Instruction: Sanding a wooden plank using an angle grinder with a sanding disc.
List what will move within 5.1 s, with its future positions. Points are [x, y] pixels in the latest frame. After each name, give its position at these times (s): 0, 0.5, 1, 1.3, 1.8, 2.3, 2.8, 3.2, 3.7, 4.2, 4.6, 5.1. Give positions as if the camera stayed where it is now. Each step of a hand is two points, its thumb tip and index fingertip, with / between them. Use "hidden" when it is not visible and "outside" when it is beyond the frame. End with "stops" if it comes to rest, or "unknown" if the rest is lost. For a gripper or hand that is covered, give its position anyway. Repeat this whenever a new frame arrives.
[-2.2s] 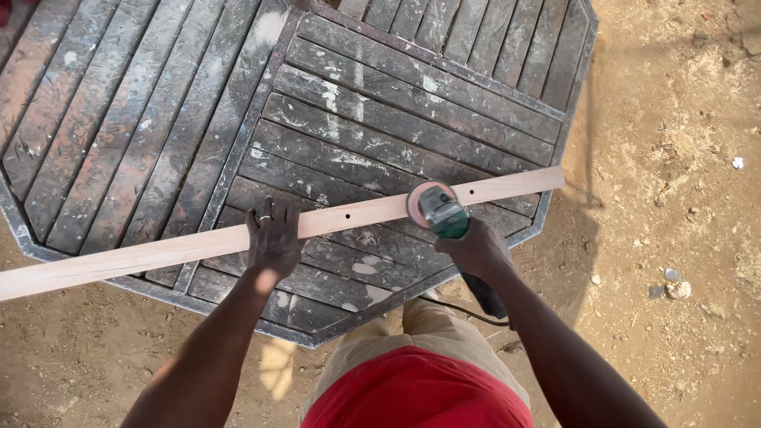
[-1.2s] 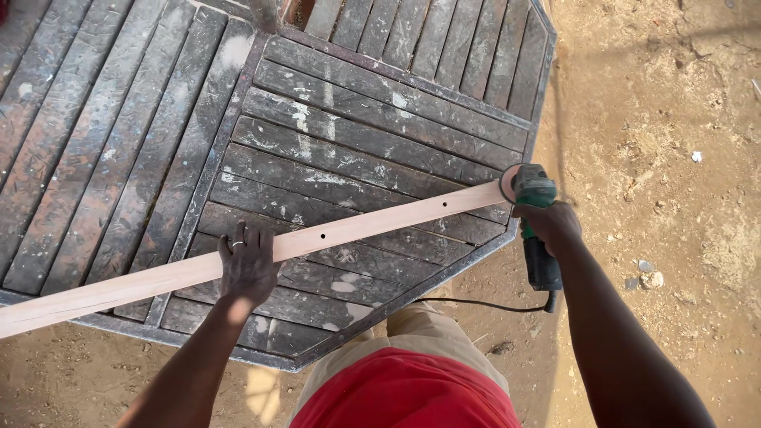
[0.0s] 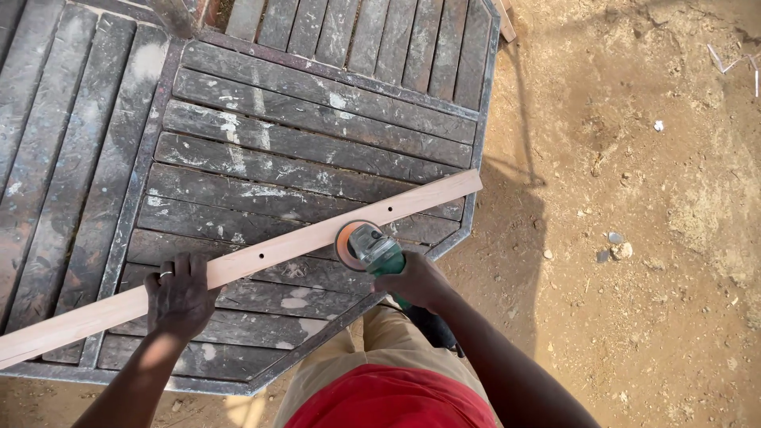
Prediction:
green angle grinder with sanding disc: [395, 273] [407, 267] [456, 232] [429, 250] [343, 301] [361, 292] [370, 269] [353, 274] [347, 279] [343, 292] [196, 348] [260, 330]
long pale wooden plank: [71, 326] [75, 326] [75, 323] [77, 323] [68, 328] [54, 334] [44, 335] [41, 337] [31, 341] [20, 345] [30, 343] [32, 342]
left hand: [224, 289]/[201, 265] [223, 287]/[199, 265] [221, 288]/[198, 262] [220, 287]/[199, 262] [221, 288]/[198, 266] [224, 284]/[200, 264] [226, 283]/[204, 262] [226, 285]/[201, 263] [224, 285]/[200, 263] [115, 331]/[82, 301] [109, 333]/[76, 307] [113, 331]/[82, 303]
right hand: [371, 288]/[387, 277] [380, 267]/[392, 268] [431, 219]/[443, 218] [405, 245]/[415, 242] [319, 315]/[332, 305] [332, 302]/[349, 295] [342, 252]/[354, 261] [320, 264]/[339, 268] [319, 273]/[336, 277] [317, 271]/[334, 282] [149, 362]/[190, 347] [230, 333]/[252, 327]

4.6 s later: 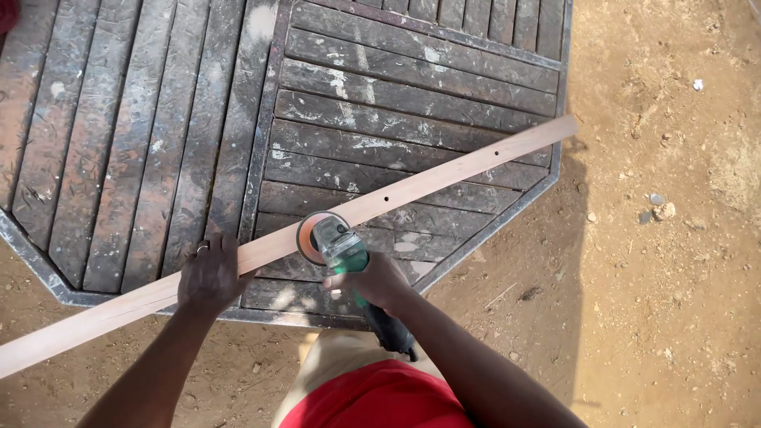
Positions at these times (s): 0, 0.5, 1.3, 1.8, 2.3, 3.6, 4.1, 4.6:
green angle grinder with sanding disc: [357, 273] [401, 261] [435, 249] [449, 238] [346, 282] [494, 231] [416, 281] [471, 257]
long pale wooden plank: [196, 281] [195, 281] [201, 283] [195, 283] [194, 285] [233, 280] [306, 262] [303, 261]
left hand: [252, 275]/[229, 249] [254, 274]/[230, 247] [254, 276]/[230, 247] [256, 278]/[231, 252] [255, 279]/[228, 253] [230, 301]/[221, 273] [309, 279]/[297, 258] [244, 314]/[219, 291]
right hand: [325, 283]/[346, 275] [378, 264]/[390, 260] [407, 254]/[417, 254] [424, 224]/[434, 230] [318, 293]/[333, 286] [469, 221]/[478, 225] [389, 293]/[406, 280] [447, 248]/[457, 251]

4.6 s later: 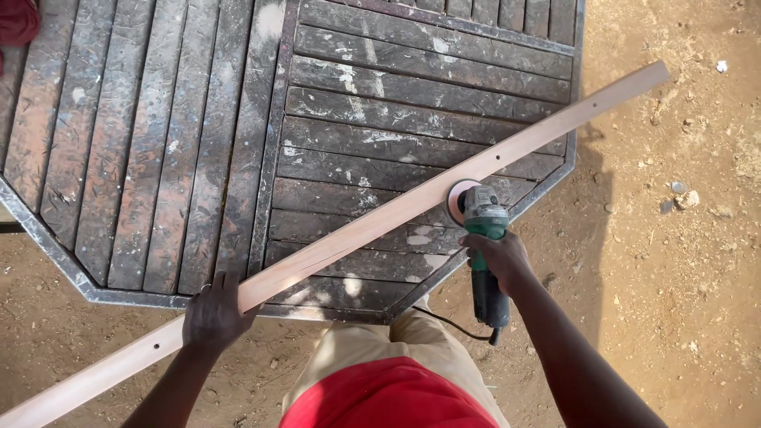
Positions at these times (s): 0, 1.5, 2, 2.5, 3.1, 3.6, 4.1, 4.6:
green angle grinder with sanding disc: [485, 247] [483, 237] [375, 293] [445, 265] [488, 222] [518, 220] [489, 241] [543, 209]
long pale wooden plank: [316, 256] [316, 255] [315, 255] [311, 258] [309, 257] [306, 257] [328, 248] [337, 244]
left hand: [261, 309]/[236, 287] [258, 308]/[240, 286] [257, 308]/[239, 286] [259, 309]/[241, 278] [254, 305]/[237, 277] [254, 305]/[232, 283] [365, 265]/[343, 222] [379, 242]/[357, 221]
right hand: [460, 239]/[471, 242] [458, 222]/[465, 228] [354, 315]/[373, 291] [422, 273]/[428, 264] [464, 221]/[475, 220] [496, 221]/[506, 219] [472, 253]/[478, 245] [523, 216]/[529, 213]

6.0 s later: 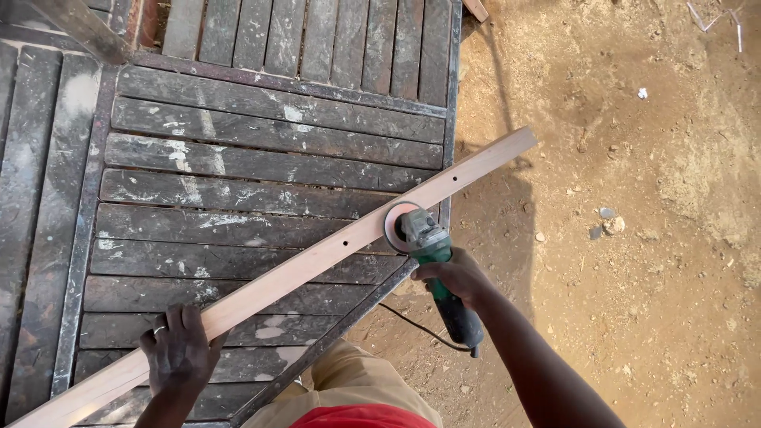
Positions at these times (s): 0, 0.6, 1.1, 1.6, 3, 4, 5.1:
green angle grinder with sanding disc: [438, 269] [514, 196] [379, 303] [425, 272] outside outside outside
long pale wooden plank: [160, 354] [158, 353] [142, 368] [86, 412] outside outside outside
left hand: [222, 336]/[192, 319] [224, 335]/[192, 320] [226, 330]/[193, 319] [204, 363]/[161, 327] outside outside [26, 418]/outside
right hand: [415, 280]/[425, 272] [493, 188]/[501, 188] [361, 322]/[373, 301] [399, 269]/[412, 268] outside outside outside

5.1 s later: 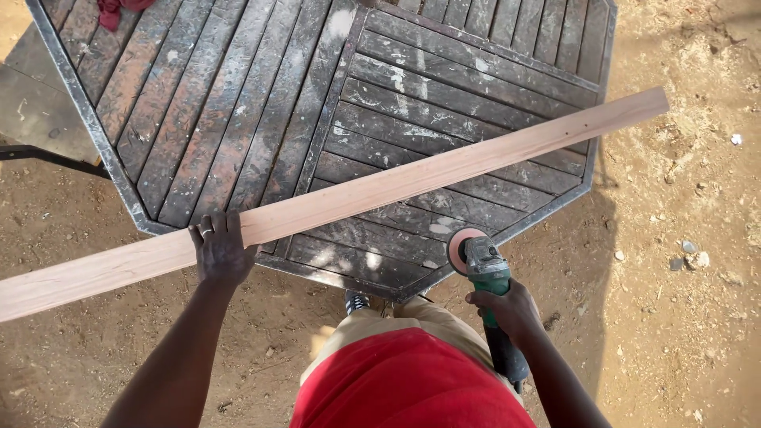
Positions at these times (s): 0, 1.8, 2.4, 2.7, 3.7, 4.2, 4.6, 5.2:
green angle grinder with sanding disc: [493, 300] [424, 258] [272, 309] [191, 340] outside outside [95, 405] [193, 348]
long pale wooden plank: [291, 215] [476, 176] [379, 222] [379, 222] [390, 198] [370, 207] [390, 199] [406, 186]
left hand: [256, 247]/[232, 213] [297, 317]/[260, 281] [288, 358]/[260, 333] [224, 337]/[201, 335] outside outside outside/[87, 407] [195, 372]/[184, 353]
right hand: [466, 297]/[481, 296] [405, 276]/[408, 255] [235, 327]/[261, 297] [172, 372]/[192, 335] [346, 208]/[384, 166] [342, 214]/[371, 182] [352, 211]/[381, 173] [358, 209]/[379, 177]

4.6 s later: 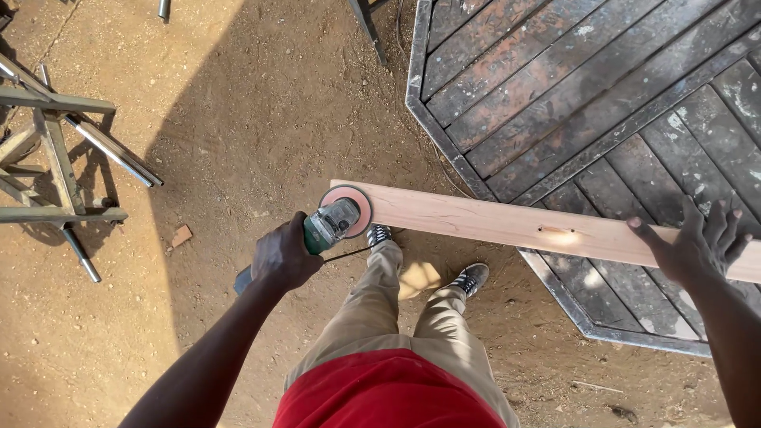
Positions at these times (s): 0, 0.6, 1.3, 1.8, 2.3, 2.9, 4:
green angle grinder with sanding disc: [313, 237] [408, 247] [424, 238] [300, 239] [463, 258] [405, 257] [451, 266]
long pale wooden plank: [749, 262] outside outside outside outside outside outside
left hand: [312, 260]/[306, 233] [401, 270]/[397, 246] [419, 260]/[412, 236] [317, 265]/[293, 243] [467, 277]/[455, 246] [402, 282]/[395, 254] [450, 288]/[436, 258]
right hand: [632, 221]/[686, 197] [634, 221]/[672, 198] [641, 228]/[657, 198] stops

